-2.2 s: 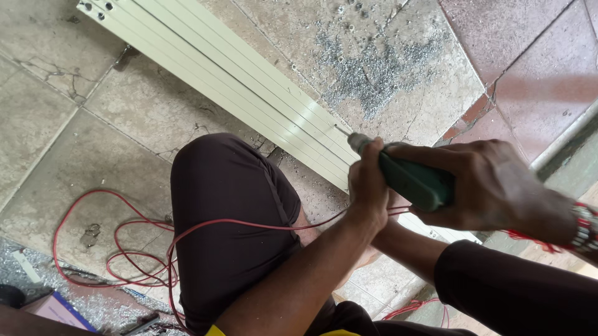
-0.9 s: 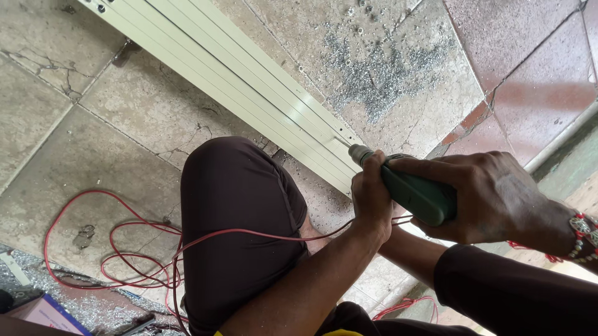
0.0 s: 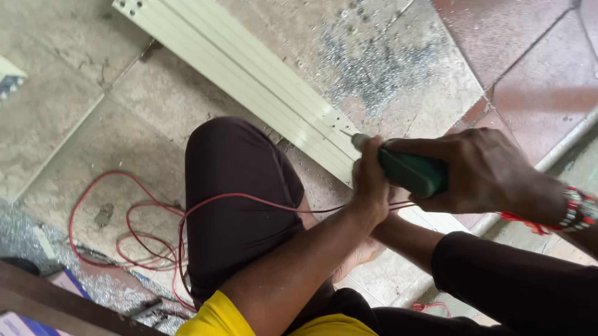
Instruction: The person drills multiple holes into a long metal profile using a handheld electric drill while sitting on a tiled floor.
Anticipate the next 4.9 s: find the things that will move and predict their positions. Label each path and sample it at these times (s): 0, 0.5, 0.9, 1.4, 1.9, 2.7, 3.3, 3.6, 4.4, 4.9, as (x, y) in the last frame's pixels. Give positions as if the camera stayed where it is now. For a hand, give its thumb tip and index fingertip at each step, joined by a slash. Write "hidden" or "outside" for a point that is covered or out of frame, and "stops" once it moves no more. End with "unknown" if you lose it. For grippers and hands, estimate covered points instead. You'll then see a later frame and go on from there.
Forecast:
small green electric drill with thin bit: (402, 166) (400, 164) (406, 168) (408, 170) (403, 178) (401, 178) (398, 175) (394, 173) (392, 167) (390, 169)
left hand: (376, 137)/(390, 155) (372, 139)/(395, 154) (380, 140)/(398, 162) (381, 142)/(398, 159) (373, 152)/(394, 163) (372, 150)/(393, 163) (370, 148)/(389, 160) (363, 147)/(385, 159) stops
right hand: (420, 200)/(394, 147) (416, 193)/(393, 145) (411, 197)/(395, 142) (414, 200)/(399, 146) (419, 213)/(391, 156) (420, 213)/(389, 154) (420, 211)/(392, 155) (410, 205)/(384, 153) (399, 197)/(375, 141) (405, 199)/(371, 146)

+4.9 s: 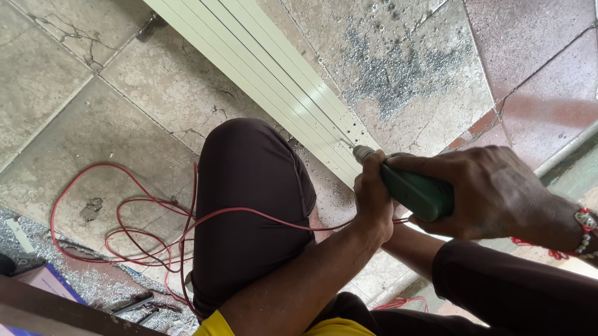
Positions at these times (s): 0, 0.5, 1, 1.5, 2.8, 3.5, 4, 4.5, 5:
small green electric drill with thin bit: (407, 184) (403, 186) (402, 194) (404, 202) (397, 191) (403, 195) (399, 205) (400, 209) (402, 203)
left hand: (376, 154)/(396, 172) (372, 155)/(391, 161) (373, 166)/(396, 170) (376, 169)/(407, 167) (365, 163)/(382, 167) (367, 162)/(391, 161) (372, 176)/(409, 174) (371, 177)/(420, 171) (372, 173)/(418, 170)
right hand: (423, 219)/(390, 159) (428, 226)/(394, 164) (426, 236)/(395, 176) (414, 242)/(390, 180) (425, 231)/(384, 174) (417, 233)/(390, 174) (417, 253)/(387, 190) (411, 255)/(384, 197) (416, 247)/(387, 185)

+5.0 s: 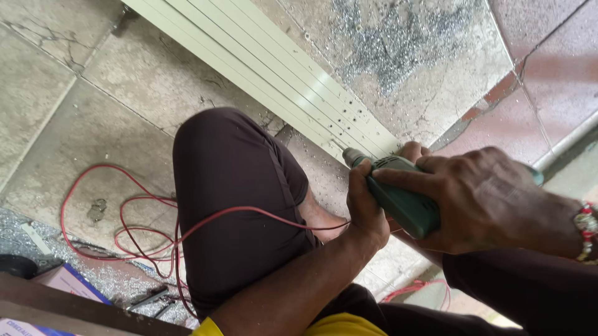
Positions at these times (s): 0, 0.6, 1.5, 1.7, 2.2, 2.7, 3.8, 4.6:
small green electric drill with thin bit: (395, 191) (378, 185) (381, 184) (380, 182) (383, 198) (378, 197) (377, 192) (370, 189)
left hand: (363, 161)/(413, 155) (344, 160)/(373, 159) (350, 155)/(391, 162) (349, 161)/(395, 173) (353, 169)/(394, 170) (345, 171)/(384, 173) (340, 165)/(380, 163) (336, 162)/(384, 162)
right hand: (411, 236)/(378, 173) (394, 228)/(366, 171) (392, 231)/(363, 169) (404, 225)/(369, 169) (398, 242)/(363, 184) (401, 234)/(356, 182) (401, 235)/(354, 175) (397, 230)/(349, 171)

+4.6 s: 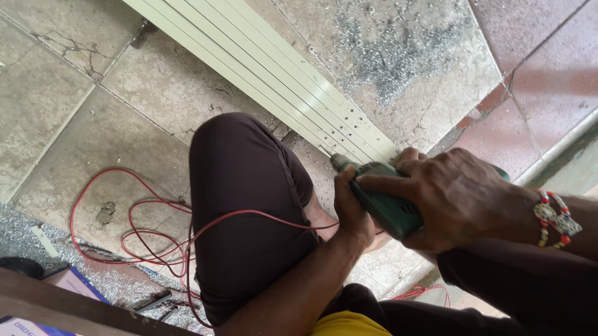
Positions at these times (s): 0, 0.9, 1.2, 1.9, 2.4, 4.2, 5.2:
small green electric drill with thin bit: (381, 195) (280, 288) hidden hidden hidden hidden (119, 229)
large green and gray electric drill with thick bit: hidden hidden hidden outside outside outside (486, 164)
left hand: (348, 168)/(395, 169) (291, 274)/(309, 269) (304, 289)/(312, 295) (315, 252)/(323, 255) (351, 220)/(355, 223) (290, 174)/(279, 159) (456, 192)/(480, 133)
right hand: (409, 237)/(361, 178) (452, 316)/(443, 271) (442, 334)/(453, 310) outside outside outside (555, 219)/(553, 146)

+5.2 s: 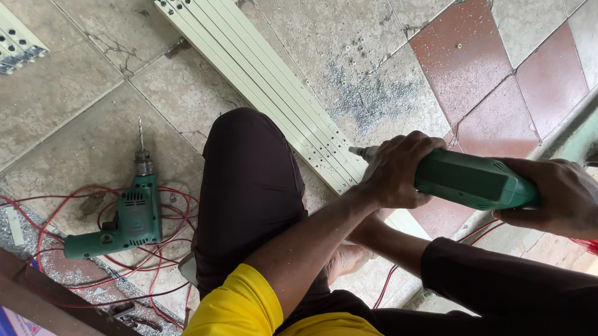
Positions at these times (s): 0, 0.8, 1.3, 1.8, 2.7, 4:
large green and gray electric drill with thick bit: (448, 175) (440, 161) (428, 157) (425, 167) (441, 164) (417, 176)
left hand: (431, 193)/(445, 146) (430, 175)/(440, 135) (413, 171)/(387, 143) (381, 142)/(408, 142) (395, 140)/(421, 147) (376, 149)/(412, 143)
right hand: (497, 217)/(488, 166) (466, 198)/(454, 138) (456, 191)/(442, 138) (453, 200)/(434, 144) (467, 188)/(451, 138) (455, 215)/(428, 163)

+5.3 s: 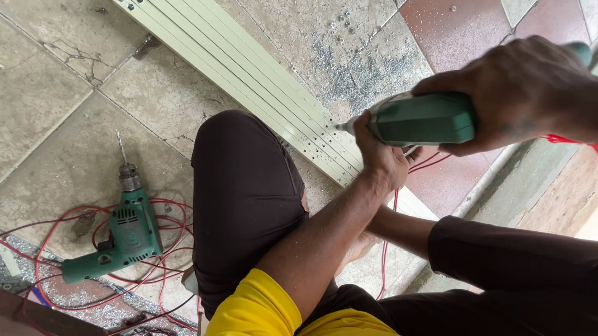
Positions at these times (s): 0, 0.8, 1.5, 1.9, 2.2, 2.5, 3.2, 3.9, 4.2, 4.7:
large green and gray electric drill with thick bit: (411, 119) (402, 129) (406, 145) (425, 134) (432, 142) (448, 142) (413, 170) (412, 182) (414, 182) (412, 176)
left hand: (364, 117)/(401, 110) (364, 116)/(398, 107) (362, 125)/(399, 112) (374, 120)/(403, 118) (381, 122)/(409, 122) (396, 118)/(420, 119) (432, 149)/(425, 145) (433, 159)/(428, 154) (435, 160)/(428, 158) (420, 134)/(411, 130)
right hand: (454, 152)/(430, 93) (446, 169)/(415, 105) (450, 187)/(421, 124) (459, 161)/(431, 108) (470, 170)/(441, 114) (514, 190)/(482, 119) (471, 117)/(460, 84) (484, 100)/(473, 83) (472, 101)/(466, 90) (480, 140)/(465, 83)

